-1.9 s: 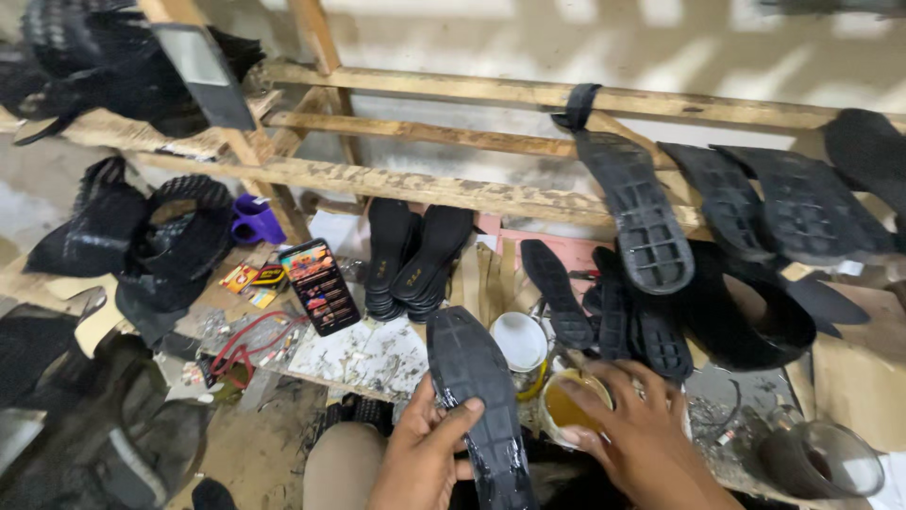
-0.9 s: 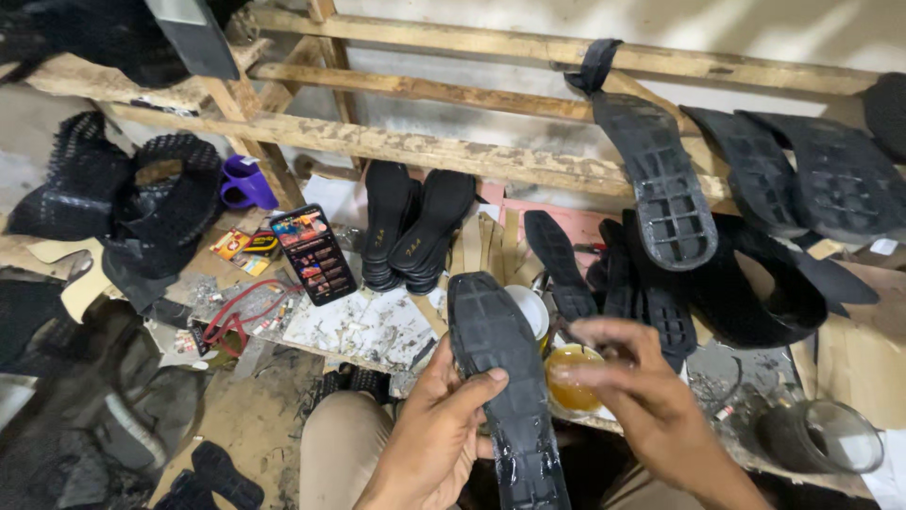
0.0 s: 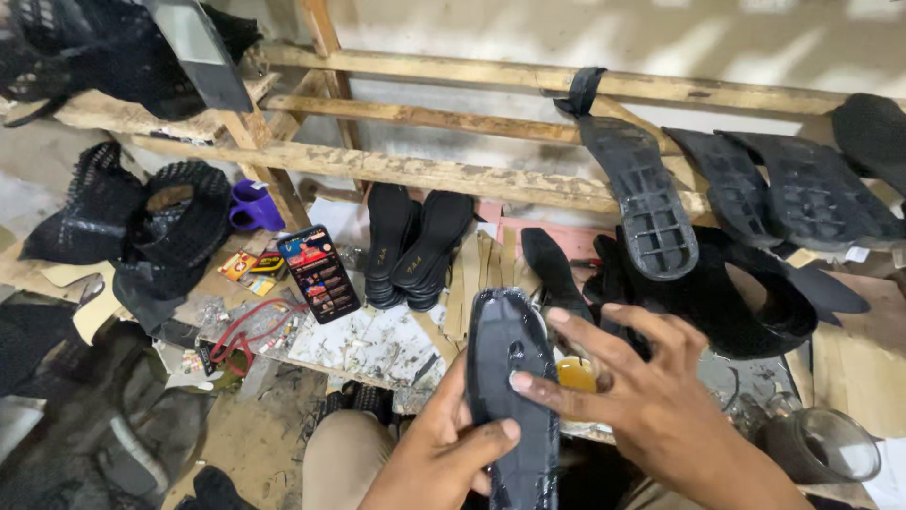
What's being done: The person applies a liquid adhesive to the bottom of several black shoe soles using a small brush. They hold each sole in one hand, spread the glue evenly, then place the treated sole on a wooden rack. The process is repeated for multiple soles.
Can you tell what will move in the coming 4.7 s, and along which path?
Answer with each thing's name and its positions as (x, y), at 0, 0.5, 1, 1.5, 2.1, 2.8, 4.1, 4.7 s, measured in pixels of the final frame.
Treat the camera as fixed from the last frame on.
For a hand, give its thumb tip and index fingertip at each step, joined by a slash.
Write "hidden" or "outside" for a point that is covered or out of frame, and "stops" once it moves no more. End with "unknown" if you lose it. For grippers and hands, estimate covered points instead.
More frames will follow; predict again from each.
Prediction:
black shoe sole: (515, 408) (503, 407) (495, 414) (483, 410) (481, 371) (487, 372) (470, 384) (489, 392)
left hand: (517, 436)/(500, 335) (463, 391)/(497, 364) (441, 388)/(494, 383) (425, 381)/(483, 360) (375, 322)/(378, 306) (363, 323)/(330, 286) (419, 371)/(472, 352) (424, 386)/(479, 356)
right hand: (608, 372)/(532, 361) (577, 407)/(503, 389) (543, 443)/(485, 434) (512, 482)/(502, 470) (485, 449)/(515, 386) (521, 418)/(520, 390) (522, 450)/(520, 424) (554, 436)/(525, 420)

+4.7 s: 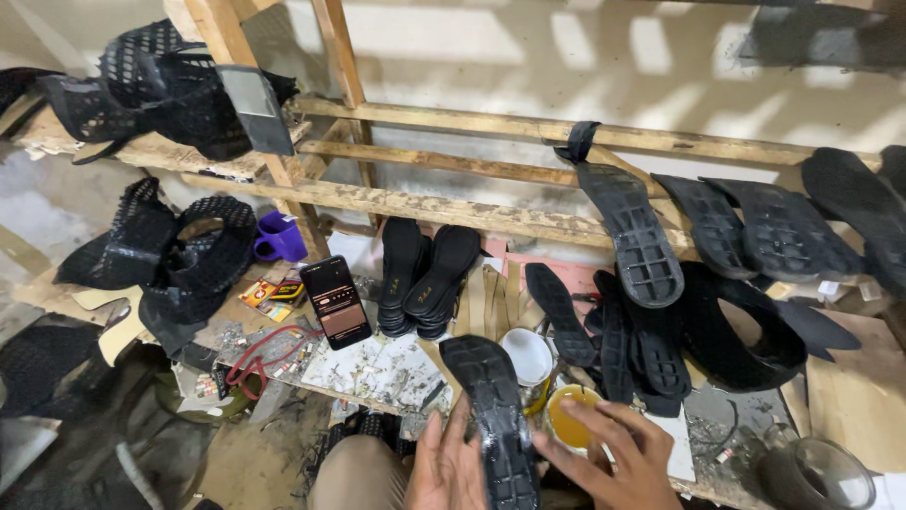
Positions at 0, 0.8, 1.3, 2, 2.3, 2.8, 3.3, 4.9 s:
black shoe sole: (497, 422) (520, 425) (543, 443) (516, 428) (495, 401) (483, 379) (493, 378) hidden
left hand: (434, 416)/(486, 387) (456, 418)/(502, 396) (527, 481)/(522, 419) (500, 459)/(493, 390) (475, 419)/(459, 358) (458, 388)/(444, 324) (469, 387)/(450, 318) (427, 393)/(463, 383)
right hand: (561, 463)/(534, 445) (579, 465)/(548, 452) (571, 454)/(518, 439) (620, 407)/(552, 371) (577, 473)/(536, 445) (594, 451)/(593, 424) (615, 472)/(643, 436) outside

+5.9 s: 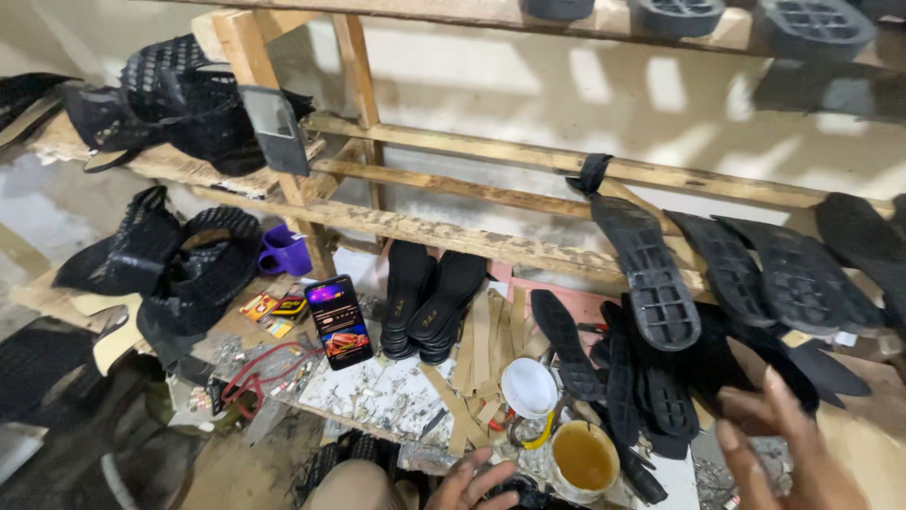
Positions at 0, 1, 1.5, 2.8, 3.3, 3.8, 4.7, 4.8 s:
black shoe sole: (565, 343) (569, 340) (598, 345) (547, 452) (567, 446) (564, 448) (504, 479) (503, 470)
left hand: (466, 462)/(485, 447) (490, 483)/(495, 470) (499, 485)/(507, 468) (442, 448)/(561, 420) (444, 459)/(580, 423) (467, 449)/(581, 426) (504, 498)/(500, 450) (505, 494)/(501, 448)
right hand: (733, 434)/(773, 379) (566, 378)/(575, 327) (611, 353)/(623, 314) (591, 410)/(631, 323) (621, 411)/(672, 320) (611, 405)/(651, 320) (597, 495)/(590, 460) (594, 499)/(592, 468)

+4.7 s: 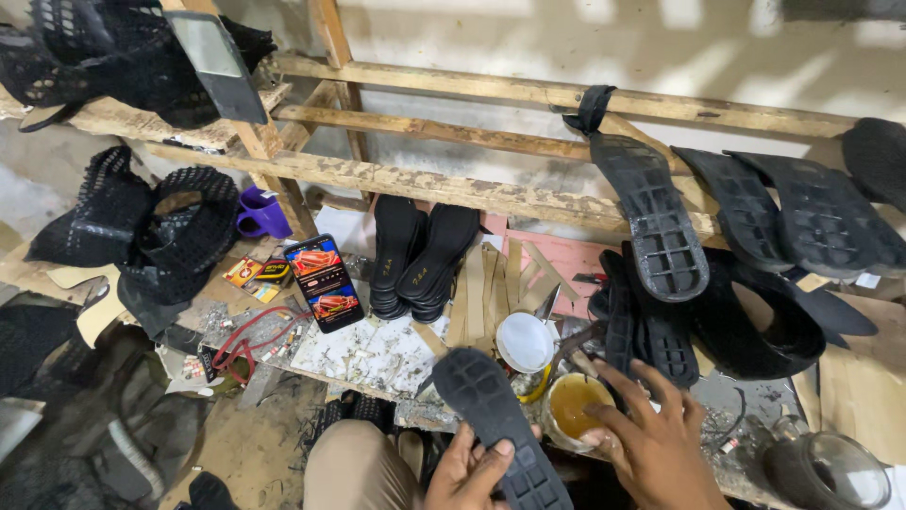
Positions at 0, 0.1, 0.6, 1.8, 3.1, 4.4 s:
black shoe sole: (503, 432) (502, 424) (504, 419) (528, 431) (495, 444) (521, 476)
left hand: (503, 449)/(499, 403) (504, 445)/(499, 401) (497, 425)/(502, 388) (516, 439)/(525, 403) (484, 417)/(439, 354) (490, 494)/(510, 442)
right hand: (596, 443)/(590, 410) (593, 447)/(592, 417) (603, 444)/(592, 431) (590, 457)/(564, 423) (560, 451)/(581, 382) (595, 475)/(596, 443)

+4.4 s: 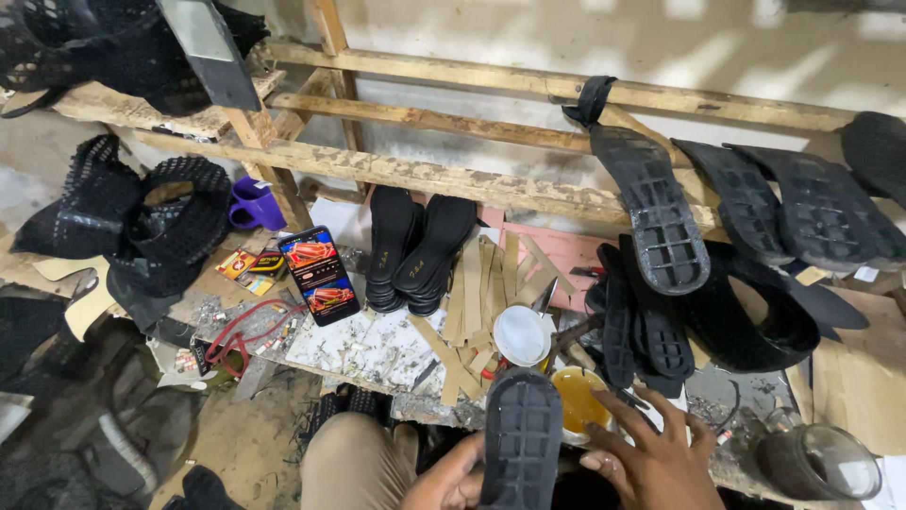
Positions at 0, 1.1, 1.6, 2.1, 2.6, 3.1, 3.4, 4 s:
black shoe sole: (518, 468) (497, 424) (514, 452) (530, 487) (495, 453) (521, 470) (512, 459) (494, 435)
left hand: (488, 486)/(507, 435) (480, 479)/(475, 363) (490, 508)/(505, 387) (492, 506)/(529, 417) (490, 469)/(494, 405) (506, 494)/(512, 423) (499, 485)/(504, 414) (497, 471)/(490, 414)
right hand: (590, 466)/(592, 435) (601, 456)/(595, 418) (605, 457)/(596, 418) (614, 452)/(611, 420) (630, 443)/(610, 409) (588, 454)/(545, 437) (589, 462)/(538, 444) (585, 433)/(584, 406)

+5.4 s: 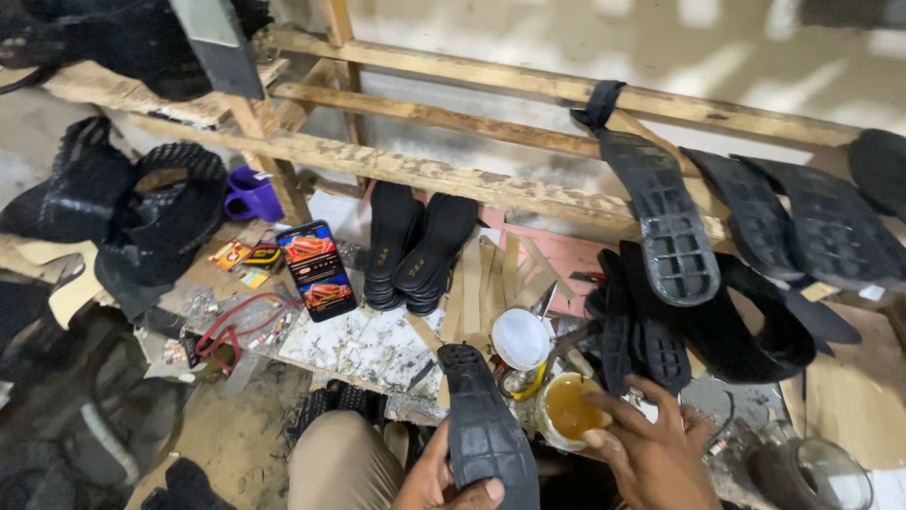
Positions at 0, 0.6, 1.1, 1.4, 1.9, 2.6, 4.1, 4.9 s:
black shoe sole: (487, 436) (517, 442) (495, 421) (503, 425) (465, 388) (486, 439) (491, 430) (494, 434)
left hand: (495, 480)/(484, 409) (517, 503)/(511, 413) (507, 460)/(493, 378) (511, 453)/(493, 366) (500, 419)/(432, 351) (487, 401)/(461, 349) (490, 436)/(483, 388) (490, 448)/(485, 386)
right hand: (591, 441)/(588, 430) (580, 450)/(552, 420) (572, 461)/(554, 458) (592, 453)/(550, 430) (583, 474)/(545, 464) (579, 431)/(585, 411) (562, 436)/(570, 377) (574, 476)/(533, 469)

